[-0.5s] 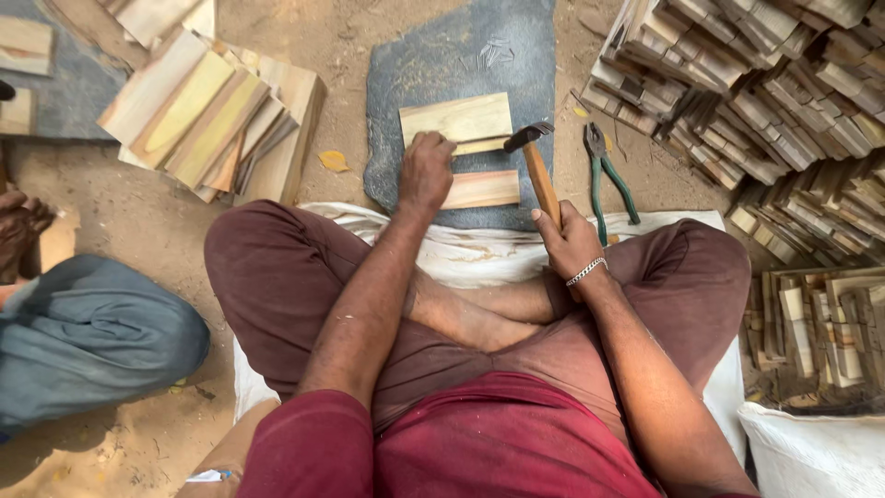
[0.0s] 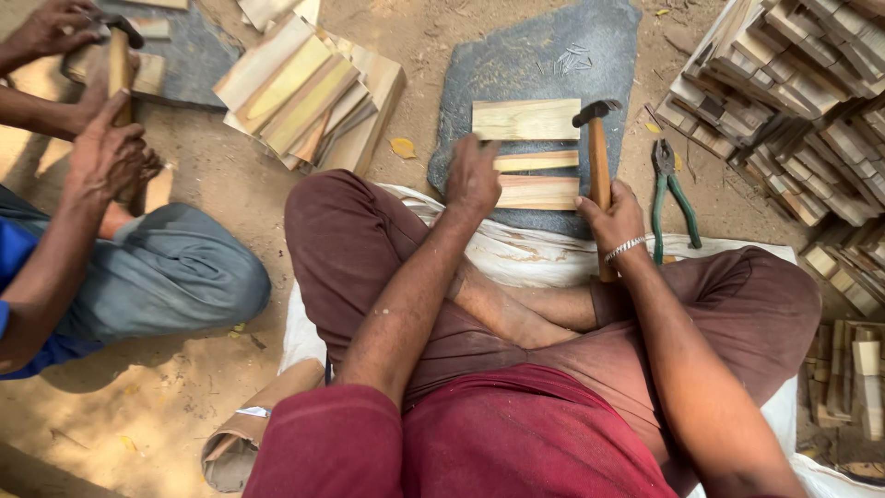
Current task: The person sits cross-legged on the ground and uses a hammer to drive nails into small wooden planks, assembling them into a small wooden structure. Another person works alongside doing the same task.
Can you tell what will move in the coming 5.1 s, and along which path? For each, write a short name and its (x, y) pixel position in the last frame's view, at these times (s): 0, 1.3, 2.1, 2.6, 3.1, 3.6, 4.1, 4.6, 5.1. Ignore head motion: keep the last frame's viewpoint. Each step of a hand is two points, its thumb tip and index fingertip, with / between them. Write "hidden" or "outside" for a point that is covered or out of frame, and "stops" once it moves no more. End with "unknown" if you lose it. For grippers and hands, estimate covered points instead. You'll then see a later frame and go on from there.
claw hammer with wooden handle: (599, 166) (581, 156) (585, 135) (618, 166) (620, 175) (579, 196) (600, 187) (625, 195) (601, 205)
narrow wooden strip: (531, 162) (529, 163) (524, 155) (538, 164) (551, 169) (553, 165) (548, 165) (549, 171) (546, 176)
pinkish wooden plank: (532, 192) (532, 194) (532, 186) (538, 190) (551, 179) (548, 175) (548, 175) (548, 182) (544, 185)
left hand: (495, 177)/(496, 151) (501, 183)/(489, 152) (512, 187)/(515, 179) (499, 185)/(489, 151) (496, 182)/(498, 169) (497, 176)/(499, 166) (504, 170)/(501, 167) (509, 179)/(518, 171) (525, 153)/(519, 147)
right hand: (577, 202)/(592, 200) (576, 192)/(591, 179) (620, 154)/(620, 140) (586, 185)/(594, 181) (597, 214)/(619, 179) (609, 226)/(616, 195) (594, 234)/(623, 187) (599, 243)/(635, 198) (591, 248)/(617, 198)

